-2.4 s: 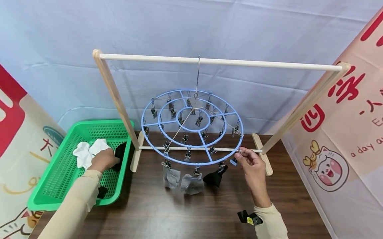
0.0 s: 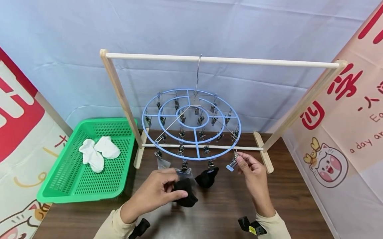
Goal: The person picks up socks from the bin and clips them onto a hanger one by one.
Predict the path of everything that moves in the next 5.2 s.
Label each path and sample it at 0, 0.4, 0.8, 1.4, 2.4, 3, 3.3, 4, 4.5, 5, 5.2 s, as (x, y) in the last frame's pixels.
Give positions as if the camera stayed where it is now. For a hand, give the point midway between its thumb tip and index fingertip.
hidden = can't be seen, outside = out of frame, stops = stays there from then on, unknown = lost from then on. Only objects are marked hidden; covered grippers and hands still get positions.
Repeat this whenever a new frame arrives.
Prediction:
black sock: (186, 193) (193, 197) (198, 199) (203, 193) (210, 190) (210, 188) (211, 184) (211, 176) (210, 173) stops
white sock: (107, 147) (107, 147) (107, 147) (107, 147) (107, 147) (107, 147) (107, 147) (107, 147) (107, 147) (116, 148) (116, 149)
left hand: (183, 193) (194, 194) (202, 195) (209, 184) (212, 180) (212, 179) (204, 178) (167, 171) (136, 154) (116, 141) (114, 139)
right hand: (241, 155) (238, 161) (232, 166) (226, 170) (224, 172) (223, 174) (224, 172) (223, 168) (243, 160) (241, 153) (239, 154)

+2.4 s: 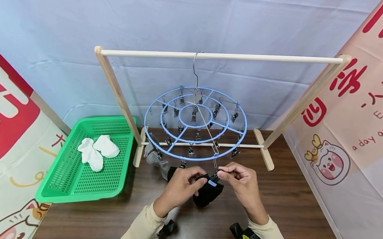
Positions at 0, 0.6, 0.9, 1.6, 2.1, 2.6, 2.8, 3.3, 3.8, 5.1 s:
black sock: (208, 192) (208, 190) (209, 186) (209, 178) (209, 174) stops
white sock: (107, 146) (107, 146) (107, 146) (107, 146) (107, 146) (113, 149) (112, 149) (113, 150) (113, 151) (121, 150)
left hand: (212, 179) (212, 178) (204, 178) (166, 171) (135, 153) (115, 140) (112, 138) (111, 140) (117, 146) (126, 141)
right hand: (224, 172) (223, 173) (223, 171) (223, 167) (243, 158) (241, 151) (239, 153) (239, 151) (239, 154) (241, 157)

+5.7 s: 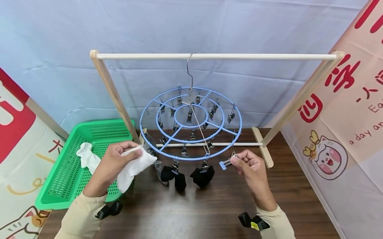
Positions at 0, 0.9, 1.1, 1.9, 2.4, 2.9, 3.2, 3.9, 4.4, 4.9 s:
white sock: (135, 167) (181, 189) (184, 189) (193, 188) (193, 188) (192, 181) (205, 184) (209, 178) (213, 177) (209, 176)
white sock: (89, 157) (89, 157) (89, 157) (89, 157) (89, 157) (89, 157) (89, 157) (89, 157) (89, 157) (113, 159)
left hand: (148, 152) (194, 176) (198, 177) (207, 176) (209, 176) (194, 173) (177, 168) (111, 157) (99, 148) (102, 149)
right hand: (239, 159) (237, 164) (236, 166) (225, 172) (224, 172) (224, 169) (222, 168) (221, 164) (220, 162) (225, 161)

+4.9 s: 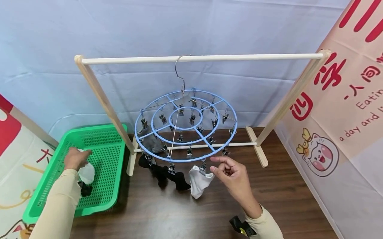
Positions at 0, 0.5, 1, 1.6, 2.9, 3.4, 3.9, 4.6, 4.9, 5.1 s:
blue round clip hanger: (186, 122) (186, 122) (185, 122) (182, 123) (182, 127) (182, 128) (181, 128) (186, 128) stops
white sock: (86, 171) (85, 169) (83, 170) (84, 169) (104, 199) (150, 207) (183, 199) (188, 195) (187, 199) (188, 199)
left hand: (93, 156) (84, 154) (88, 162) (87, 164) (128, 175) (164, 189) (192, 187) (201, 183) stops
right hand: (216, 164) (239, 151) (227, 156) (225, 164) (214, 172) (213, 176) (213, 180) stops

